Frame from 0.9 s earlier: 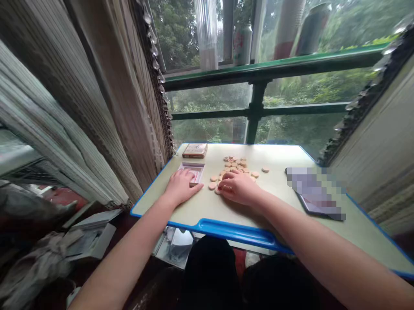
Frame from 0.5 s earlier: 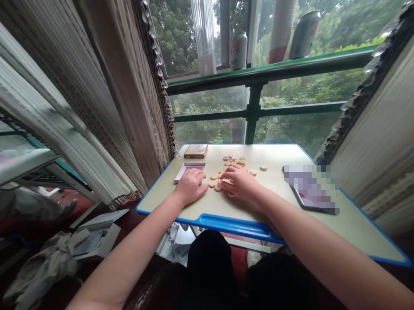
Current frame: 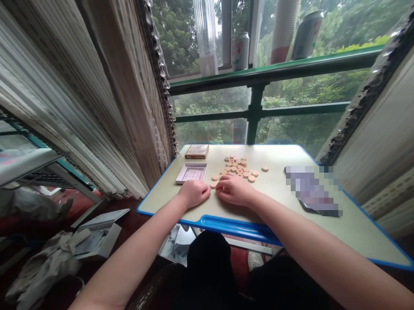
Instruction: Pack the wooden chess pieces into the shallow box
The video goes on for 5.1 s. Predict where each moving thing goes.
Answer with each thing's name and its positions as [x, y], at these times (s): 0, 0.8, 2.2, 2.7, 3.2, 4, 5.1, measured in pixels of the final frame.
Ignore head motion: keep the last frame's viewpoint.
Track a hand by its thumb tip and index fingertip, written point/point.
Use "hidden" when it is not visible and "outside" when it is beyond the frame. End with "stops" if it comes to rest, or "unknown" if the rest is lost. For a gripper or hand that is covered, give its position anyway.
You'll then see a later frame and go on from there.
shallow white box with red grid sheet: [191, 174] [191, 174] [191, 174] [191, 174] [191, 174] [193, 186] [203, 208]
left hand: [209, 189]/[202, 195] [209, 190]/[202, 195] [211, 190]/[217, 181] [218, 194]/[222, 181] [208, 185]/[205, 178] [203, 194]/[198, 183] [195, 212]/[191, 207]
right hand: [218, 192]/[216, 192] [216, 194]/[211, 184] [235, 183]/[230, 181] [226, 185]/[223, 183] [232, 181]/[226, 179] [238, 176]/[235, 178] [242, 173]/[240, 175]

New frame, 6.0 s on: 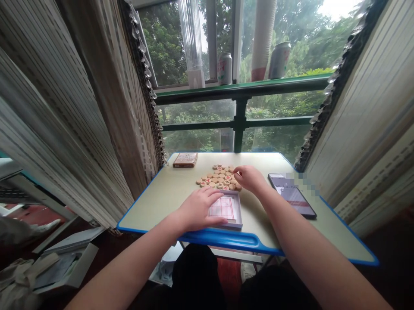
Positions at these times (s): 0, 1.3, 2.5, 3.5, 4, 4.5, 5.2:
left hand: [226, 220]/[224, 194] [197, 168]/[204, 166] [202, 172]/[208, 174] [203, 172]/[209, 174] [207, 172]/[210, 176] [206, 184]/[202, 185] [203, 189]/[204, 193]
right hand: [235, 173]/[233, 174] [238, 172]/[234, 171] [231, 168]/[228, 169] [227, 174]/[229, 175] [216, 195]/[212, 194] [214, 203]/[212, 197] [214, 200]/[212, 197]

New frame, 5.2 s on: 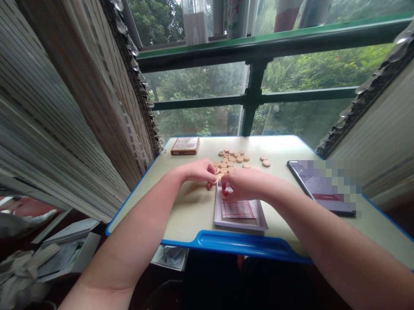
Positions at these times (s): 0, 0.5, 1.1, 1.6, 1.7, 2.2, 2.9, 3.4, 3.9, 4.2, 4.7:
shallow white box with red grid sheet: [239, 207] [239, 207] [236, 207] [242, 203] [242, 204] [243, 205] [236, 206] [239, 206] [239, 205] [237, 205] [226, 197]
round wooden chess piece with red character: [225, 194] [223, 190] [224, 187] [221, 187] [221, 187] [220, 187] [222, 190] stops
left hand: [212, 182]/[213, 186] [215, 181]/[218, 185] [217, 185]/[223, 185] [217, 185]/[221, 186] [217, 185]/[222, 186] [216, 184]/[221, 184] [216, 184]/[224, 183] [220, 182]/[219, 185] [222, 182]/[215, 184] [221, 184]/[215, 185] [216, 177]/[213, 179]
right hand: [228, 196]/[224, 191] [228, 191]/[223, 189] [228, 188]/[224, 187] [225, 188]/[221, 186] [225, 189]/[221, 187] [223, 185]/[220, 181] [226, 159]/[224, 160] [228, 159]/[228, 159] [232, 160]/[233, 161] [233, 162]/[234, 162] [238, 160]/[234, 161]

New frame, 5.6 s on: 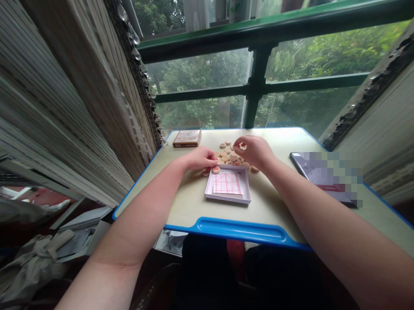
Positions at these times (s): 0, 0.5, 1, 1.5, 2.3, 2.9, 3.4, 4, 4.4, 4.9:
round wooden chess piece with red character: [242, 146] [218, 165] [215, 167] stops
left hand: [217, 165]/[213, 166] [219, 165]/[213, 168] [214, 164]/[213, 167] [214, 165]/[212, 168] [212, 164]/[210, 166] [214, 154]/[215, 154] [213, 158]/[217, 160] [219, 146]/[217, 156] [212, 148]/[212, 152] [213, 149]/[212, 151]
right hand: [235, 147]/[234, 147] [218, 168]/[218, 169] [215, 170]/[216, 169] [217, 171]/[214, 169] [215, 171]/[213, 171] [235, 149]/[231, 150] [239, 151]/[235, 153] [233, 153]/[235, 154] [238, 154]/[234, 150] [238, 154]/[231, 153]

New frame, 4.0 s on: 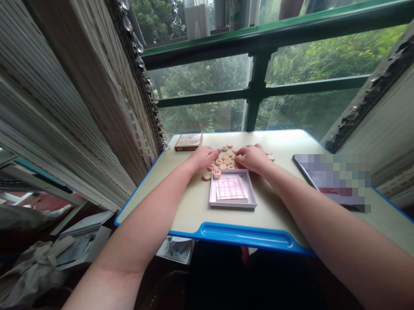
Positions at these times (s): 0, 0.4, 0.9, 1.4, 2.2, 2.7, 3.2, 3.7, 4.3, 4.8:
left hand: [221, 150]/[219, 160] [214, 152]/[214, 156] [214, 153]/[214, 155] [218, 158]/[214, 157] [213, 159]/[216, 155] [210, 164]/[211, 160] [211, 162]/[210, 157] [204, 167]/[207, 163] [208, 166]/[210, 160] [210, 166]/[215, 153]

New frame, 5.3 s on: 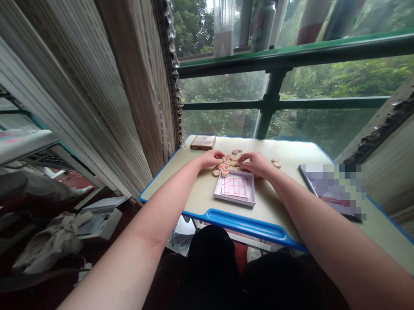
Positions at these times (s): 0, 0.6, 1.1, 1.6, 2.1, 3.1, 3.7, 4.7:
left hand: [221, 165]/[225, 158] [220, 164]/[224, 158] [223, 159]/[224, 158] [214, 167]/[220, 169] [216, 175]/[218, 172] [221, 161]/[222, 158] [223, 161]/[222, 159] [229, 162]/[227, 156]
right hand: [243, 164]/[238, 163] [237, 160]/[238, 166] [242, 164]/[241, 165] [236, 163]/[236, 166] [238, 165]/[238, 165] [239, 163]/[236, 163] [234, 166]/[234, 168] [233, 160]/[230, 161]

